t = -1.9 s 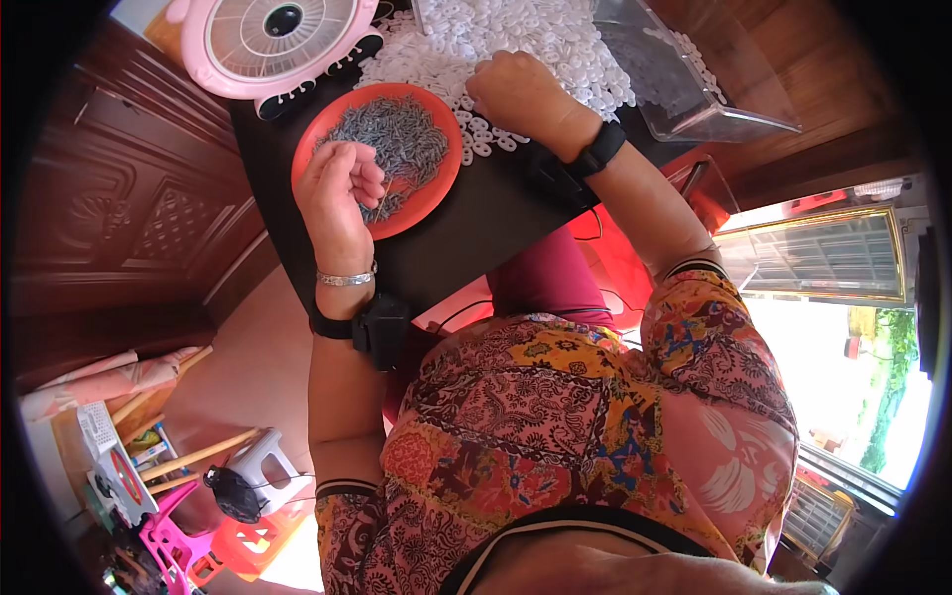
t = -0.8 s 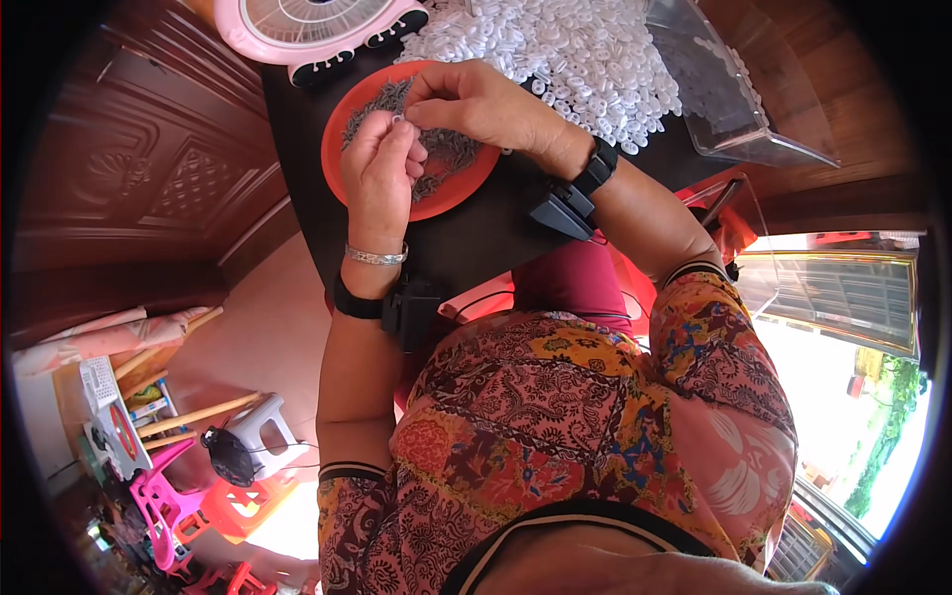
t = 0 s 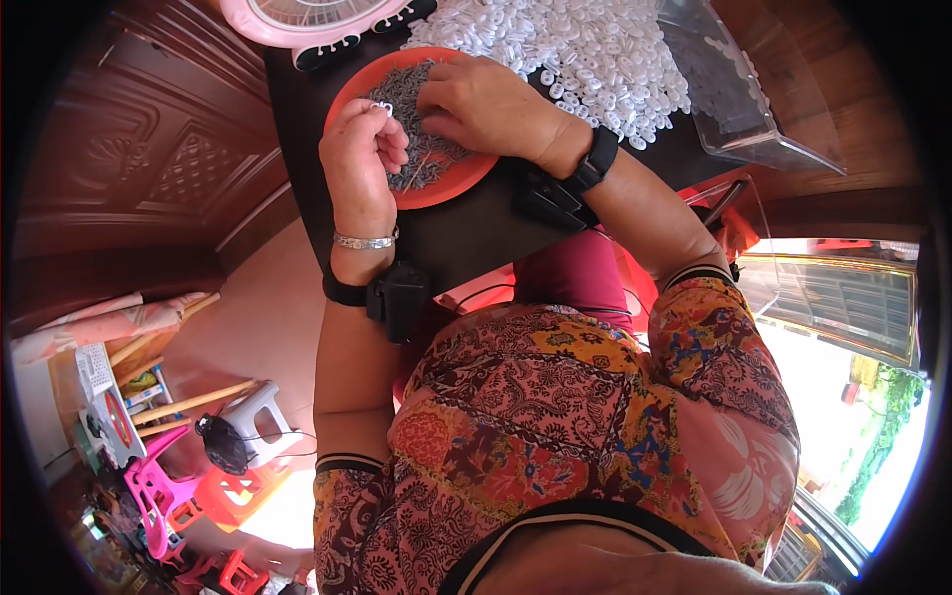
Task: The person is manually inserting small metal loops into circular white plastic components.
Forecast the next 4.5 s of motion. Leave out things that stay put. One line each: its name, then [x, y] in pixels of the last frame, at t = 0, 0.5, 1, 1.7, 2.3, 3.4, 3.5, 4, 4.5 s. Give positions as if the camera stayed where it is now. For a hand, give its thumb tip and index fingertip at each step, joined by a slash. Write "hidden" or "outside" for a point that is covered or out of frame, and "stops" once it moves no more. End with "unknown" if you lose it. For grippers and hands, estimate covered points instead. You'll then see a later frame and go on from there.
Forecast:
small white plastic piece: [382, 107] [388, 108] [399, 111] [417, 115] stops
left hand: [377, 110]/[391, 121] [381, 111]/[396, 116] [388, 111]/[404, 121] [412, 118]/[421, 134] stops
right hand: [434, 118]/[436, 111] [426, 105]/[425, 95] [430, 106]/[416, 102] [432, 101]/[418, 87] [431, 105]/[420, 95] [512, 36]/[507, 29] [524, 39]/[521, 34] [531, 68]/[527, 64] [530, 67]/[526, 66]

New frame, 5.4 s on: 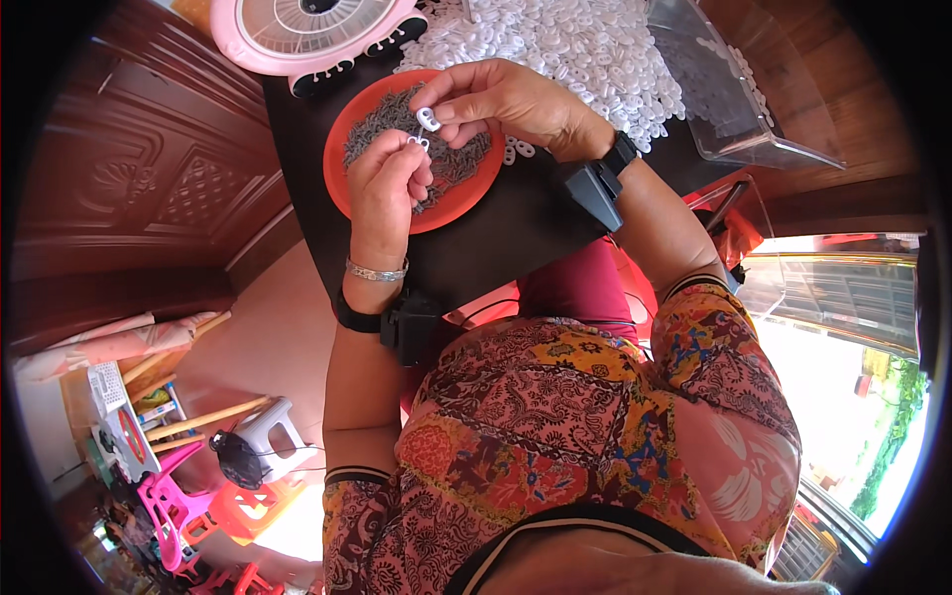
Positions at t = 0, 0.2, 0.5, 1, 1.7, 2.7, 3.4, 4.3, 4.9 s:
oval white plastic cap: [427, 119] [429, 122] [428, 124] [428, 139] [408, 132] hidden hidden hidden hidden
left hand: [414, 144]/[422, 162] [415, 146]/[423, 161] [418, 148]/[426, 163] [425, 146]/[433, 166] [404, 139]/[422, 140] [391, 139]/[421, 148] [376, 136]/[410, 141] [384, 132]/[413, 138] [388, 130]/[414, 138]
right hand: [439, 114]/[418, 109] [437, 118]/[416, 114] [439, 120]/[417, 118] [439, 133]/[419, 133] [419, 154]/[405, 127] [412, 160]/[406, 139] outside [543, 131]/[540, 119] [529, 109]/[528, 105]

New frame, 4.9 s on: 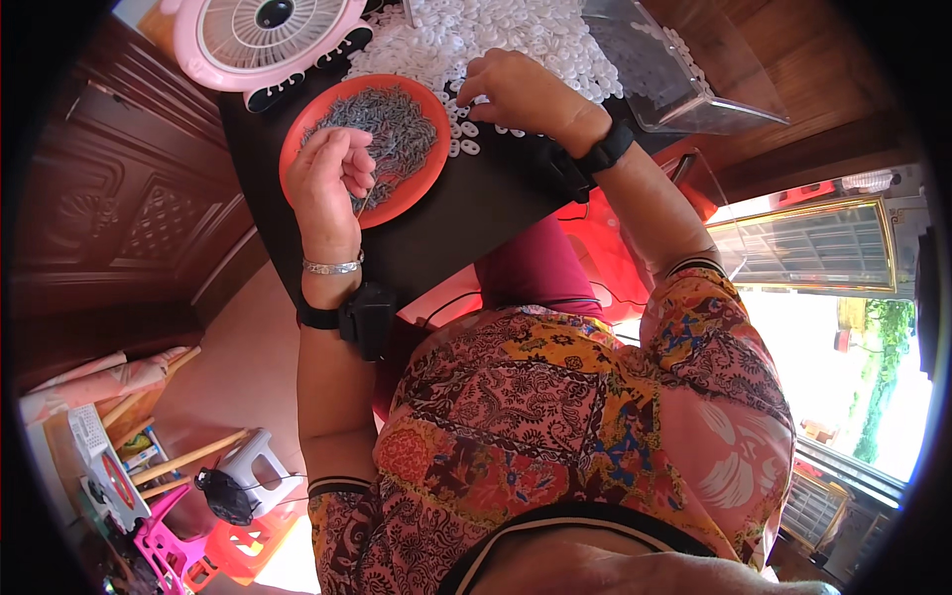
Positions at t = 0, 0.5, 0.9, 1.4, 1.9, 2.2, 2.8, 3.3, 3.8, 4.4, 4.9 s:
small white plastic piece: hidden [418, 99] [334, 127] [327, 129] [327, 133] [303, 142] [335, 133] [344, 131] [345, 133] [346, 140] [336, 133]
left hand: [339, 131]/[364, 137] [348, 131]/[376, 139] [324, 126]/[348, 138] [327, 134]/[347, 139] [323, 134]/[339, 139] [298, 141]/[317, 144] [328, 132]/[349, 138] [341, 131]/[359, 145] [346, 135]/[361, 145] [350, 141]/[364, 153] [331, 136]/[351, 144]
right hand: [472, 105]/[471, 101] [431, 97]/[430, 87] [354, 135]/[343, 123] [349, 135]/[330, 121] [353, 143]/[341, 124] [379, 159]/[370, 152] [349, 102]/[352, 114] [342, 107]/[361, 130] [346, 116]/[355, 124] [344, 131]/[358, 132] [437, 36]/[436, 30]

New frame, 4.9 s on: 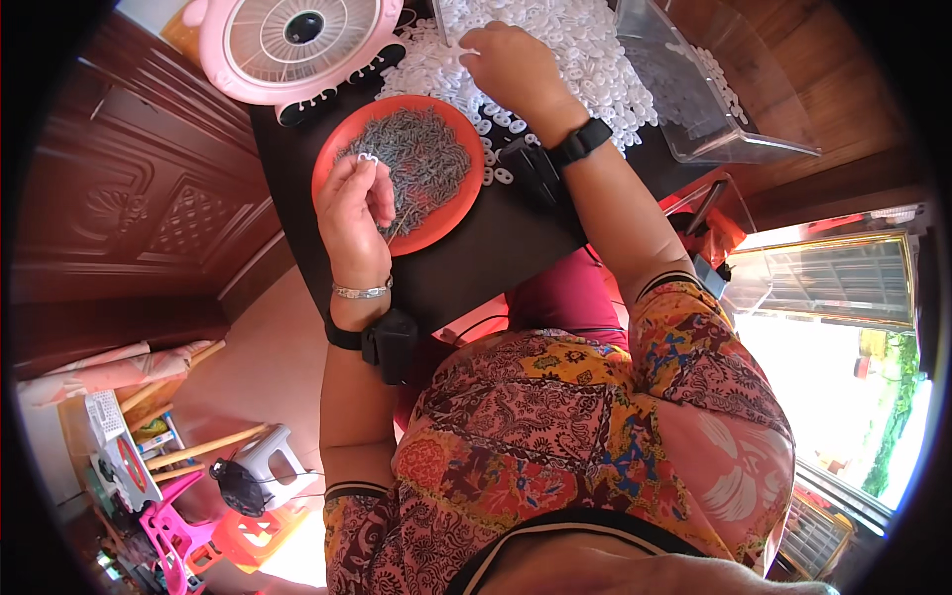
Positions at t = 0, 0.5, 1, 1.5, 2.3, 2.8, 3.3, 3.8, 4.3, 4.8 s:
oval white plastic cap: hidden hidden [388, 124] [374, 145] [378, 144] [379, 143] [373, 155] [374, 160] [378, 165] [380, 165]
right hand: [470, 56]/[469, 49] [478, 64]/[476, 59] [394, 114]/[384, 109] [386, 138]/[369, 130] [388, 138]/[380, 133] [390, 144]/[381, 135] [390, 156]/[381, 146] [385, 178]/[373, 148] [380, 185]/[369, 161] [379, 182]/[368, 165]

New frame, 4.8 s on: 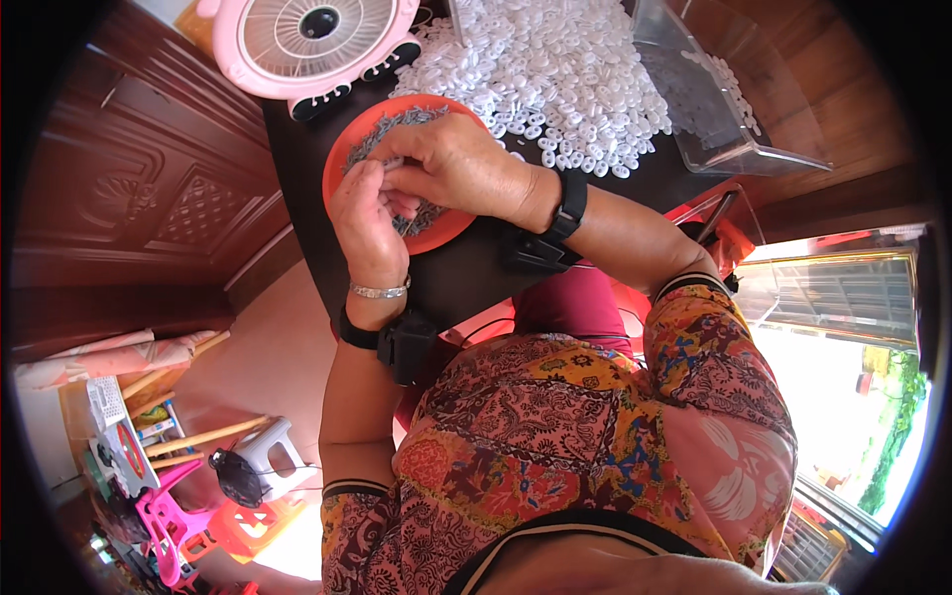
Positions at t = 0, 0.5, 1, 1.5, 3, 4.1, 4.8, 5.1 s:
small white plastic piece: hidden hidden hidden hidden hidden [352, 150] [387, 153] [386, 156]
left hand: [369, 161]/[396, 164] [374, 159]/[404, 162] [374, 159]/[404, 162] [371, 156]/[401, 162] [414, 141]/[430, 152] [351, 153]/[371, 158] [387, 155]/[401, 166] [384, 156]/[399, 166]
right hand: [391, 179]/[380, 161] outside [541, 100]/[541, 100] [533, 100]/[529, 97] [424, 146]/[408, 132] [427, 169]/[422, 164] [400, 132]/[395, 136] [395, 139]/[394, 147]

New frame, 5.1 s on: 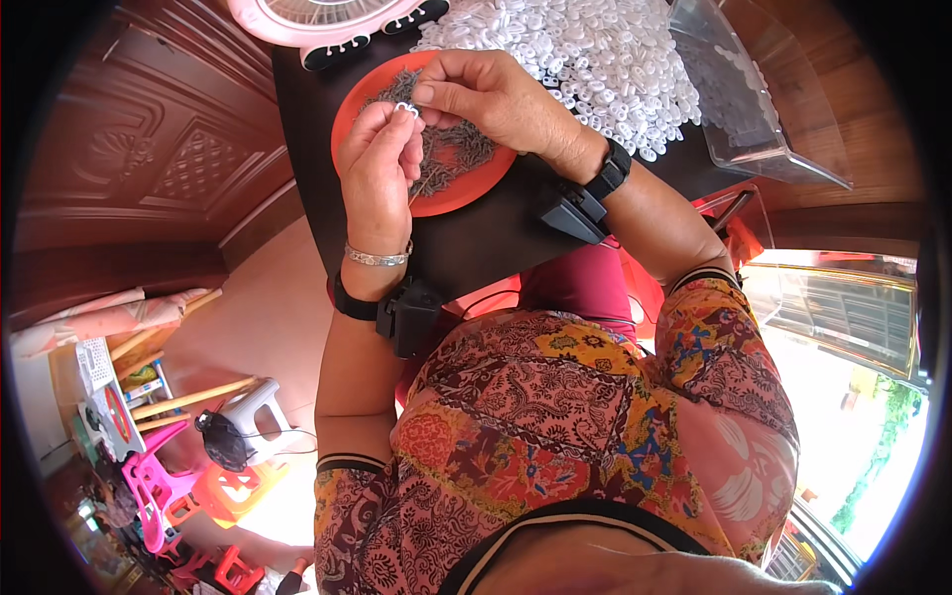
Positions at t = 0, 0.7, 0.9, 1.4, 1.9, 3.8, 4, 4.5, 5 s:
oval white plastic cap: hidden hidden hidden hidden hidden [424, 106] [427, 85] [418, 95] [419, 94]
left hand: [404, 110]/[419, 123] [411, 112]/[421, 124] [412, 112]/[424, 125] [412, 113]/[429, 128] [399, 117]/[419, 127] [375, 115]/[405, 114] [394, 118]/[419, 119] [399, 117]/[418, 124] [408, 121]/[421, 128]
right hand: [419, 93]/[415, 102] [422, 96]/[428, 101] [423, 96]/[429, 102] [419, 106]/[428, 109] [463, 51]/[471, 48] [433, 100]/[430, 98] [439, 80]/[432, 80] [431, 92]/[421, 87] [431, 93]/[420, 86]

